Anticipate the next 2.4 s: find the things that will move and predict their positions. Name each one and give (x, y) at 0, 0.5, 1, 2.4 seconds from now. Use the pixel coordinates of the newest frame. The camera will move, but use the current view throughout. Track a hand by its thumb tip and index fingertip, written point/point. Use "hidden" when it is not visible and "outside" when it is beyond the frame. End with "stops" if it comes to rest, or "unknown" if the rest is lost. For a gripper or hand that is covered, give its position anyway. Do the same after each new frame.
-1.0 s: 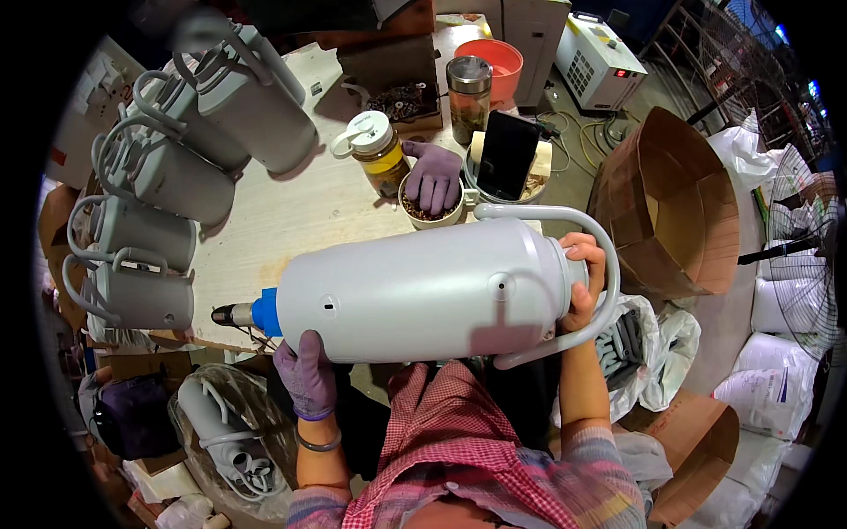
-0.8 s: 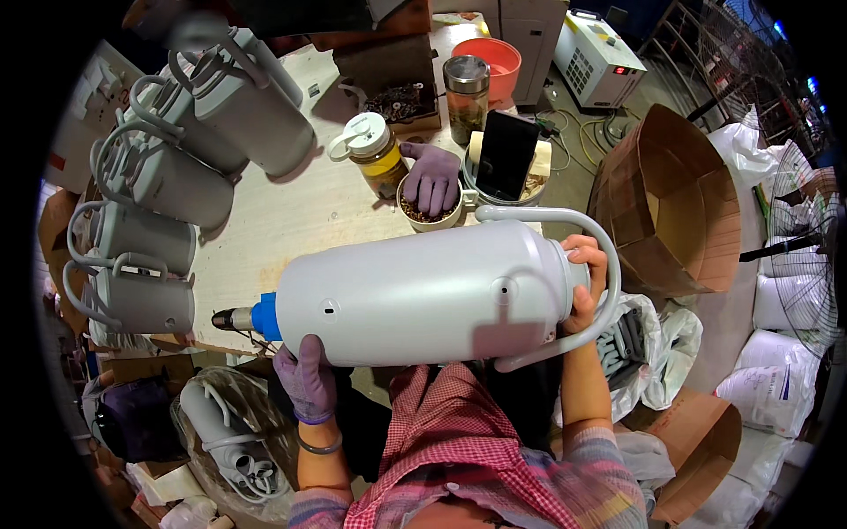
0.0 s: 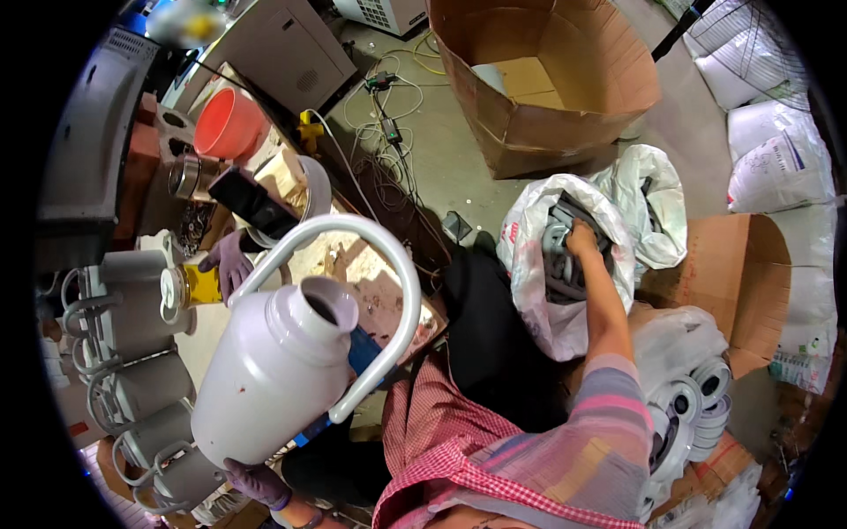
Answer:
large grey thermos shell with carrying handle: (274, 372) (271, 369) (272, 348) (254, 401)
grey curved plastic side handle: hidden (579, 250) (602, 252) (133, 377)
left hand: (221, 462)/(223, 440) (224, 459)/(226, 435) (230, 436)/(231, 419) (237, 433)/(238, 416)
right hand: (572, 231)/(575, 224) (576, 273)/(584, 260) (602, 290)/(606, 272) (136, 395)/(114, 349)

